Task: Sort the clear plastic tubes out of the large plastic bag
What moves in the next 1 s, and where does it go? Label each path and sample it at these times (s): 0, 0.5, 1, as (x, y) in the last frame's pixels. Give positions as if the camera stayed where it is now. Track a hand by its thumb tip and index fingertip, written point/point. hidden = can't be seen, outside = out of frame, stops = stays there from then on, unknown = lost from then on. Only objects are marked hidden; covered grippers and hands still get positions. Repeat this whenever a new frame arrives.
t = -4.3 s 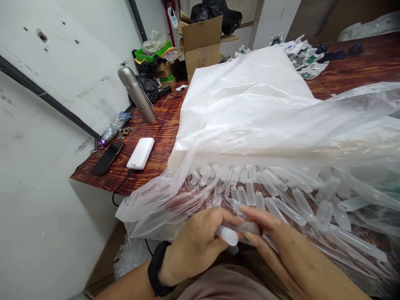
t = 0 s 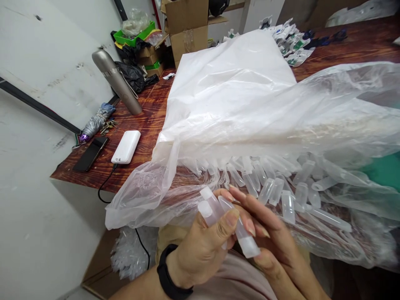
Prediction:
clear plastic tube: (209, 216) (153, 245) hidden
clear plastic tube: (212, 203) (163, 237) hidden
clear plastic tube: (239, 227) (170, 247) hidden
left hand: (238, 213)/(234, 203) (176, 255)/(173, 244) (140, 264)/(138, 245)
right hand: (256, 249)/(245, 198) (239, 226)/(224, 212) (221, 172)/(214, 161)

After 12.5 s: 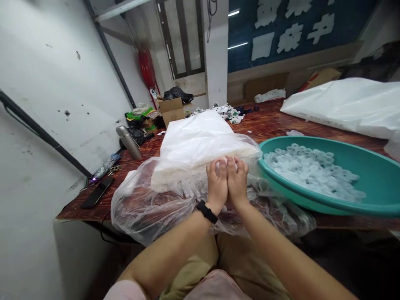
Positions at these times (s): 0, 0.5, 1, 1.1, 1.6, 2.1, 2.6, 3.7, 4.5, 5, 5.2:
large clear plastic bag: (197, 196) (197, 196) (192, 186) (195, 184) (198, 181) (204, 176) stops
handful of white plastic caps: (226, 167) (211, 187) stops
clear plastic tube: hidden hidden hidden hidden hidden hidden (194, 197) (211, 217) (208, 218) (213, 220) (211, 218)
left hand: (222, 158)/(225, 159) (211, 160)/(207, 155) (203, 159)/(203, 155) (204, 162)/(206, 159) (192, 164)/(203, 157) (185, 195)/(190, 190) (194, 199)/(197, 196) (210, 215)/(212, 213) (210, 220)/(210, 213) (212, 219)/(211, 216) (211, 219)/(211, 216)
right hand: (226, 158)/(232, 152) (204, 160)/(208, 154) (209, 163)/(209, 155) (211, 164)/(211, 156) (249, 194)/(236, 183) (223, 210)/(217, 209) (226, 212)/(218, 204) (231, 231)/(213, 213) (228, 232)/(212, 216) (222, 225)/(213, 208) (222, 226)/(211, 208)

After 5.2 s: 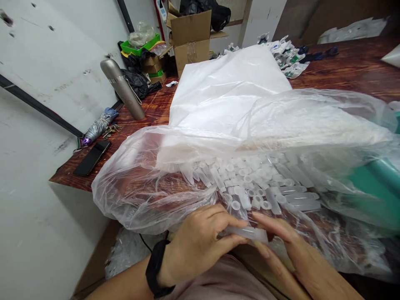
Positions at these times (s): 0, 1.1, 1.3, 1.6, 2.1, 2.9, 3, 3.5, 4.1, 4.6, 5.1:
clear plastic tube: (246, 233) (205, 188) (205, 186) (208, 190) (240, 240) (239, 247) (238, 242) (241, 261) (241, 292) (216, 193) (216, 222)
clear plastic tube: hidden hidden hidden (209, 180) (251, 228) (252, 236) (252, 236) (254, 239) (263, 278) (218, 186) (224, 208)
left hand: (250, 241)/(246, 230) (196, 183)/(206, 180) (198, 181)/(205, 178) (209, 185)/(212, 178) (242, 234)/(248, 226) (238, 242)/(243, 234) (238, 242)/(245, 233) (249, 246)/(251, 237) (261, 287)/(260, 274) (204, 179)/(218, 179) (227, 214)/(236, 202)
right hand: (265, 251)/(249, 219) (264, 224)/(249, 211) (268, 220)/(256, 204) (274, 216)/(267, 203) (268, 238)/(255, 225) (263, 251)/(247, 220) (264, 250)/(246, 223) (264, 249)/(250, 224) (272, 271)/(248, 240) (265, 219)/(253, 206) (267, 220)/(262, 204)

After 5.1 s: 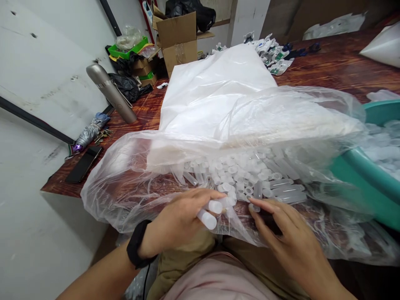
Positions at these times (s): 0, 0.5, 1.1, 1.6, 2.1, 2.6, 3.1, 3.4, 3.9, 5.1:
clear plastic tube: (207, 219) (221, 241) (227, 257) (230, 261) (229, 260) (200, 219) (196, 189) (183, 194) (187, 213) (189, 228)
clear plastic tube: (214, 206) (227, 228) (232, 241) (234, 244) (233, 246) (203, 207) (198, 181) (186, 186) (189, 203) (193, 218)
clear plastic tube: (226, 203) (241, 227) (246, 232) (248, 239) (244, 240) (198, 203) (194, 181) (194, 187) (197, 206) (201, 224)
clear plastic tube: hidden hidden hidden hidden hidden hidden hidden (208, 197) (219, 208) (225, 224)
left hand: (217, 211)/(225, 199) (227, 231)/(235, 224) (227, 229)/(237, 224) (228, 234)/(241, 230) (234, 243)/(240, 232) (198, 205)/(205, 203) (188, 184)/(196, 178) (211, 190)/(206, 180) (216, 203)/(203, 195) (225, 222)/(213, 211)
right hand: (256, 214)/(251, 199) (254, 232)/(236, 212) (258, 245)/(242, 222) (253, 246)/(237, 218) (254, 247)/(240, 217) (233, 222)/(224, 204) (239, 208)/(228, 195) (241, 213)/(230, 196) (234, 221)/(231, 205) (240, 239)/(232, 216)

